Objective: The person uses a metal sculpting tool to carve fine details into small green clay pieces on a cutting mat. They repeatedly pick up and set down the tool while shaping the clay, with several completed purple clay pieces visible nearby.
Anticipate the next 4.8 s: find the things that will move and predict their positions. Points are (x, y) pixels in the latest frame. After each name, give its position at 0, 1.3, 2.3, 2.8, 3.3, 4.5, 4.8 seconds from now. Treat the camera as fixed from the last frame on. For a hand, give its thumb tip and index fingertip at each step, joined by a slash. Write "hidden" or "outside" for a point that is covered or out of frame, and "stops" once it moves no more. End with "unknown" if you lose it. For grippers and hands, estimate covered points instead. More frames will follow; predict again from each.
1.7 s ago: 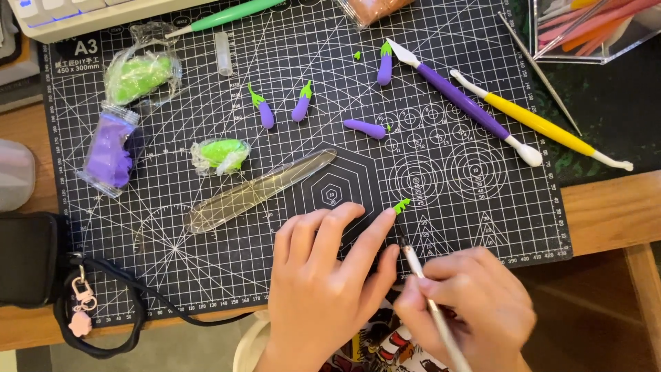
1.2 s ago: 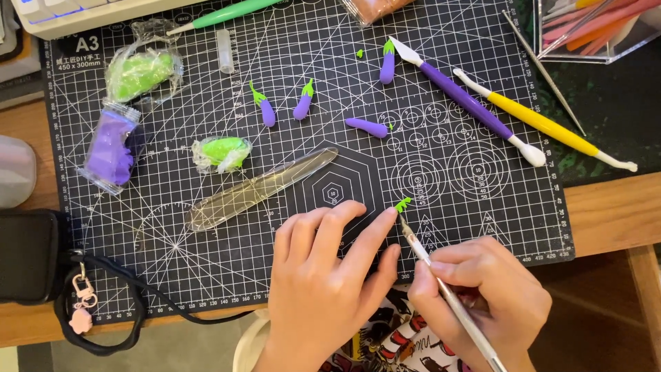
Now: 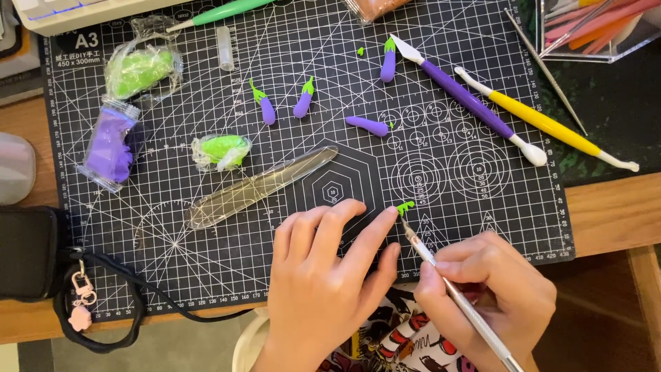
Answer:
silver metal craft knife: (458, 297) (488, 310) outside outside outside (560, 371) (555, 365)
left hand: (393, 241)/(392, 212) (393, 242)/(392, 213) (425, 300)/(436, 283) (356, 264)/(364, 247) (310, 134)/(286, 123) outside/(303, 2) (362, 63)/(340, 51)
right hand: (422, 262)/(445, 290) (453, 272)/(474, 301) (487, 333)/(522, 357) (513, 334)/(539, 357) (512, 331)/(533, 353) (521, 330)/(537, 345) (528, 327)/(540, 346)

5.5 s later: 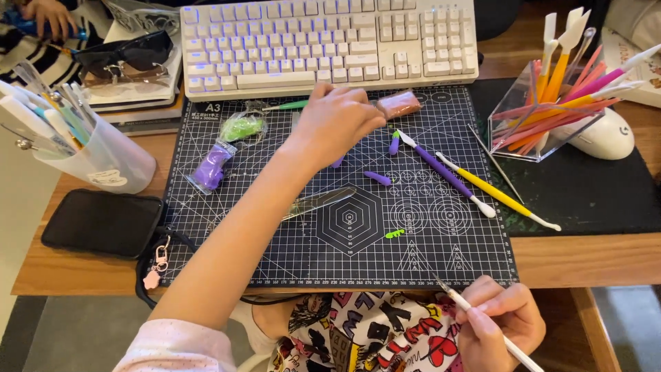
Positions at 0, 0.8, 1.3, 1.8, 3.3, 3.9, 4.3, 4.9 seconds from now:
silver metal craft knife: (490, 328) (475, 306) (460, 294) (438, 275) (435, 274) (436, 275) stops
left hand: (383, 126)/(382, 121) (294, 300)/(295, 285) (384, 255)/(384, 246) (383, 242)/(386, 229) (382, 243)/(388, 223) stops
right hand: (473, 310)/(483, 316) (475, 304)/(487, 313) (440, 275)/(452, 275) (417, 260)/(428, 272) (412, 256)/(418, 263) stops

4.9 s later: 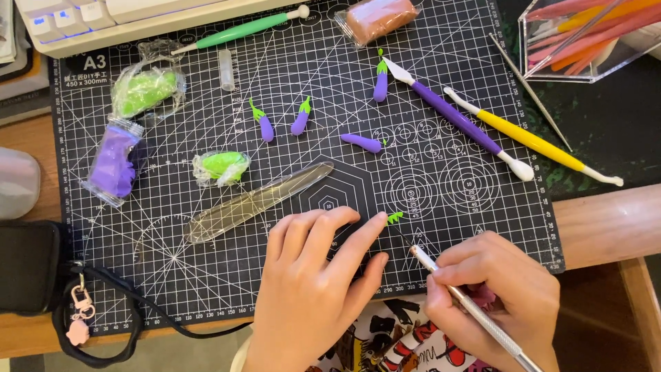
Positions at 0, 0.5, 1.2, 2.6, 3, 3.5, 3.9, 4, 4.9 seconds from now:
silver metal craft knife: (470, 306) (464, 302) (468, 305) (476, 305) (493, 315) (488, 297) (485, 286) (488, 284) (519, 263)
notched green clay strip: (395, 217) (396, 216) (396, 216) (396, 214) (392, 224) (392, 224) (393, 224) (394, 222) (389, 229)
right hand: (429, 272)/(439, 287) (424, 270)/(434, 281) (428, 270)/(434, 282) (433, 265)/(440, 276) (438, 272)/(446, 282) (436, 269)/(440, 272) (436, 264)/(438, 264) (438, 263)/(439, 263) (472, 260)/(472, 247)

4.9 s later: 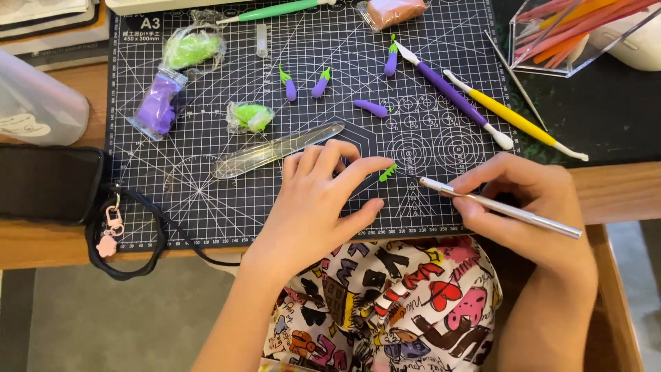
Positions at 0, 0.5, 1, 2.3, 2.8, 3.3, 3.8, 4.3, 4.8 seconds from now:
silver metal craft knife: (494, 205) (490, 202) (487, 200) (470, 231) (472, 226) (472, 227) (483, 228) (491, 200) (485, 197)
right hand: (456, 204)/(457, 192) (454, 204)/(450, 194) (453, 201)/(450, 191) (436, 212)/(438, 215) (438, 211)/(441, 210) (436, 212)/(438, 211) (445, 217)/(450, 213) (454, 203)/(451, 196) (451, 202)/(445, 190)

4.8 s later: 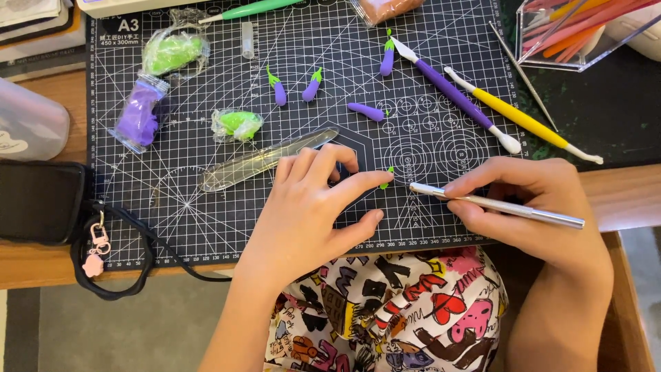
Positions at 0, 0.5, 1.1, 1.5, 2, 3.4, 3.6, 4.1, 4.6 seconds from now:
silver metal craft knife: (491, 204) (505, 205) (490, 226) stops
right hand: (454, 208)/(448, 196) (463, 205)/(464, 196) (447, 219)/(450, 211) (447, 223)/(449, 215) (447, 221)/(449, 213) (449, 221)/(451, 213) (449, 222)/(448, 212) (448, 225)/(451, 220) (445, 222)/(446, 216)

